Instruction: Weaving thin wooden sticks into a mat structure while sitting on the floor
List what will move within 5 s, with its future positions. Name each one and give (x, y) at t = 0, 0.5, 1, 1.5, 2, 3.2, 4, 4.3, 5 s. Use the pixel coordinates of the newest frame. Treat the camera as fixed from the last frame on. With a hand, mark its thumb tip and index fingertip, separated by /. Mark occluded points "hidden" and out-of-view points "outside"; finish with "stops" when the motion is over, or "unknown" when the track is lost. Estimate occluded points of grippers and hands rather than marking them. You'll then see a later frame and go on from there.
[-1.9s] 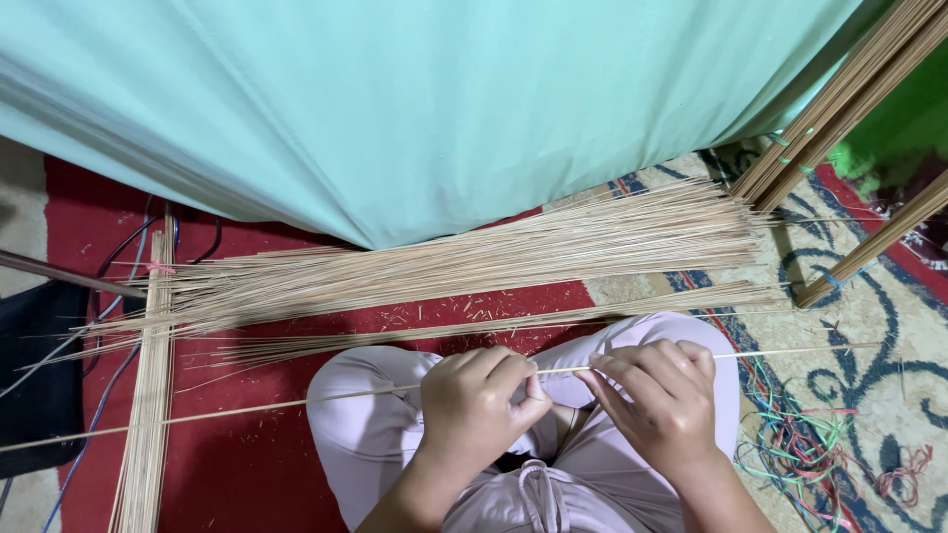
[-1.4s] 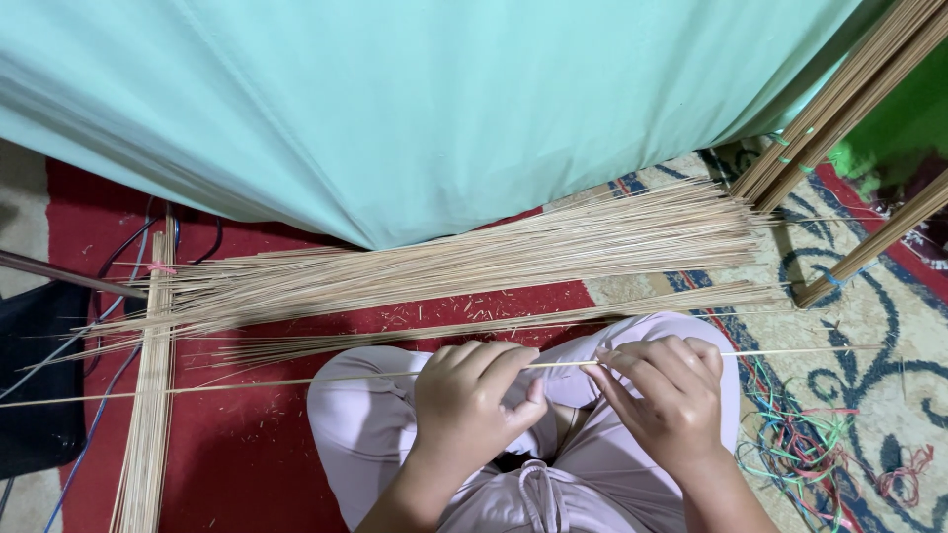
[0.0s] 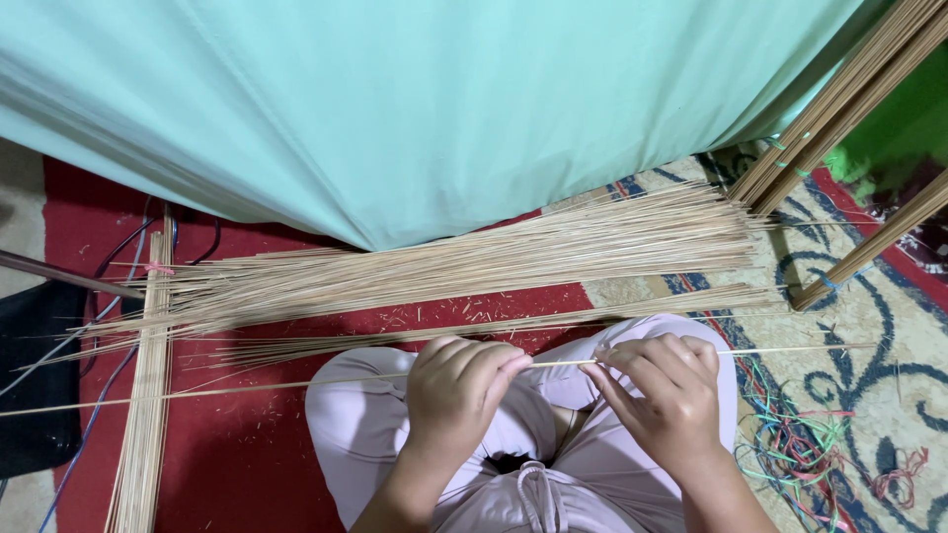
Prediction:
left hand: (527, 360)/(519, 355) (518, 375)/(520, 379) (509, 379)/(524, 373) (509, 377)/(516, 376) (516, 375)/(518, 382) (519, 363)/(510, 369) (498, 381)/(507, 374) (522, 369)/(513, 371) (491, 377)/(500, 375)

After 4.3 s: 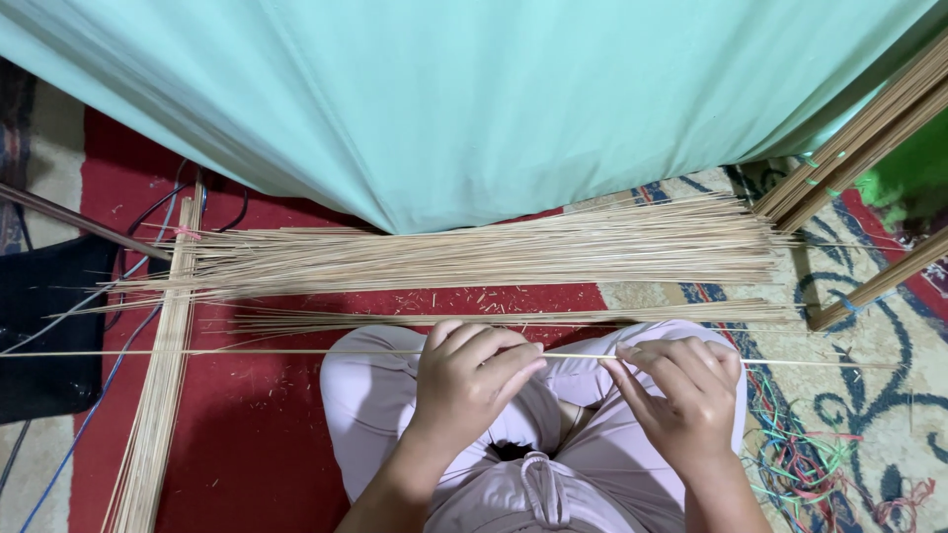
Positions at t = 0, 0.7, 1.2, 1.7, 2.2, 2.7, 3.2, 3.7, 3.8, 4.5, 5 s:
left hand: (545, 355)/(537, 356) (513, 360)/(523, 359) (519, 360)/(517, 373) (504, 363)/(525, 359) (504, 363)/(519, 361) (511, 356)/(508, 369) (495, 362)/(508, 363) (495, 357)/(493, 367) (488, 356)/(490, 371) (475, 358)/(479, 369) (495, 358)/(487, 364)
right hand: (604, 359)/(622, 362) (607, 361)/(626, 362) (609, 360)/(628, 364) (610, 361)/(631, 366) (610, 362)/(630, 366) (617, 360)/(639, 368) stops

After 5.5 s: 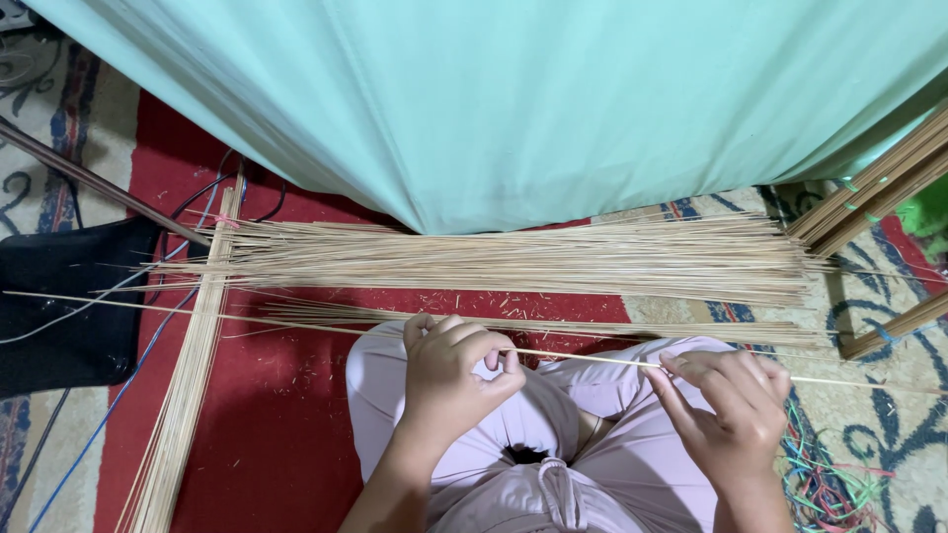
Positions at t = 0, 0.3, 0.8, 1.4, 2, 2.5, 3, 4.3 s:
long thin wooden stick: (481, 346) (481, 348) (484, 349) (483, 349) (476, 366) (469, 365) (467, 368) (485, 358)
left hand: (504, 354)/(504, 366) (494, 356)/(512, 354) (515, 359)/(514, 369) (512, 358)/(515, 367) (581, 371)/(565, 376) (571, 370)/(547, 370) (552, 356)/(520, 388) (534, 367)/(504, 385)
right hand: (646, 367)/(665, 367) (649, 367)/(666, 367) (644, 371)/(663, 368) (644, 369)/(665, 368) (616, 375)/(634, 369) (628, 371)/(644, 366) (627, 375)/(641, 372) (653, 369)/(661, 383)

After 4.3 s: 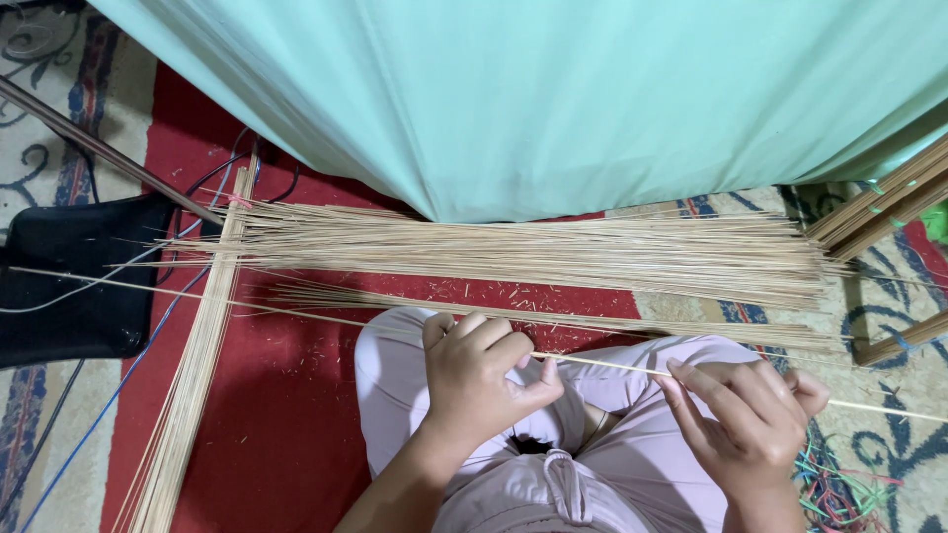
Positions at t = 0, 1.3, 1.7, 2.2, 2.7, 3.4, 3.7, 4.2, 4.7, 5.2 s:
long thin wooden stick: (496, 348) (499, 345) (497, 342) (504, 343) (493, 337) (493, 342) (505, 344) (498, 343) (499, 344) (545, 346)
left hand: (546, 358)/(516, 375) (527, 351)/(527, 363) (539, 358)/(531, 352) (517, 352)/(541, 343) (555, 350)/(526, 346) (550, 351)/(541, 357) (531, 349)/(530, 367) (519, 357)/(524, 371) (523, 348)/(521, 361) (516, 342)/(519, 339)
right hand: (667, 366)/(674, 380) (661, 367)/(671, 386) (659, 366)/(666, 379) (663, 365)/(672, 374) (671, 360)/(681, 376) (665, 364)/(675, 377) (669, 364)/(675, 369) (664, 369)/(668, 373) (669, 368)/(670, 375) (707, 389)/(708, 375)

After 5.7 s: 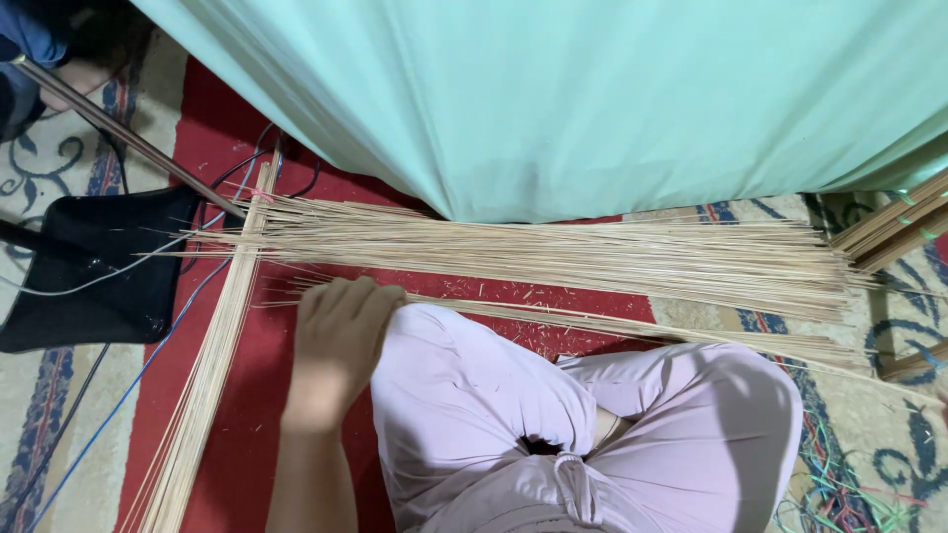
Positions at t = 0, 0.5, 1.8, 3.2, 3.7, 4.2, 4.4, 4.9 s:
long thin wooden stick: (637, 332) (731, 337) (542, 321) hidden hidden hidden hidden hidden
long thin wooden stick: hidden hidden hidden (580, 249) (593, 247) (572, 292) (552, 294) (540, 293)
left hand: (397, 303)/(398, 302) (324, 302)/(331, 294) (506, 314)/(501, 306) (538, 253)/(532, 246) (561, 245)/(554, 246) (441, 291)/(443, 286) (429, 285)/(431, 281) (502, 297)/(503, 290)

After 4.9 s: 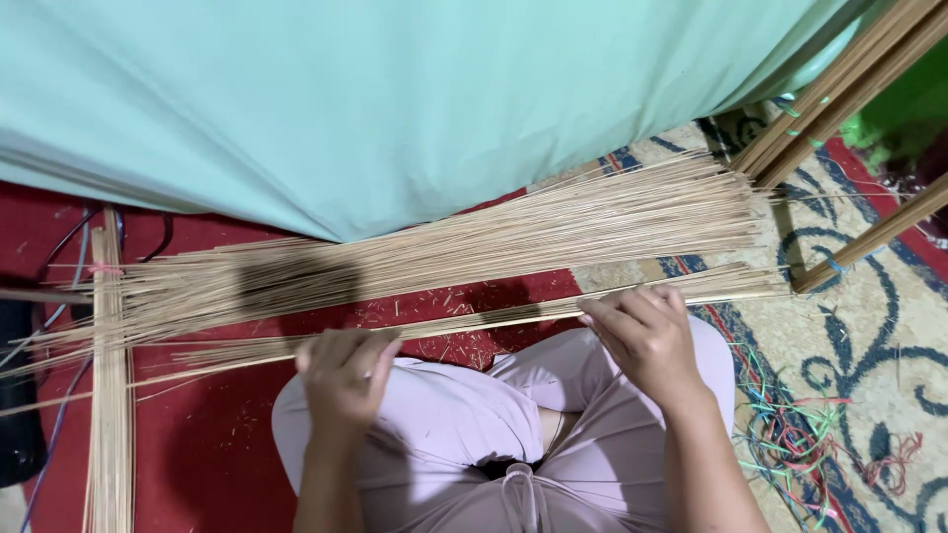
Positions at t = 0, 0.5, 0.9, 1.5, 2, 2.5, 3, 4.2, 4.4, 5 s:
long thin wooden stick: (437, 330) (441, 340) (435, 361) (478, 324) (487, 336) (496, 368) (472, 331) (567, 361) (478, 363) (391, 297)
left hand: (397, 344)/(395, 336) (389, 352)/(393, 347) (490, 356)/(494, 353) (246, 390)/(243, 379) (311, 385)/(321, 373) (477, 377)/(480, 364) (174, 412)/(179, 390) (232, 394)/(249, 375) (187, 397)/(194, 386) (272, 329)/(273, 313)
right hand: (588, 317)/(583, 305) (618, 323)/(618, 316) (547, 354)/(537, 344) (737, 306)/(736, 294) (712, 329)/(705, 318) (571, 371)/(565, 362) (720, 328)/(716, 316) (753, 367)/(749, 352) (809, 358)/(801, 343) (695, 261)/(683, 243)

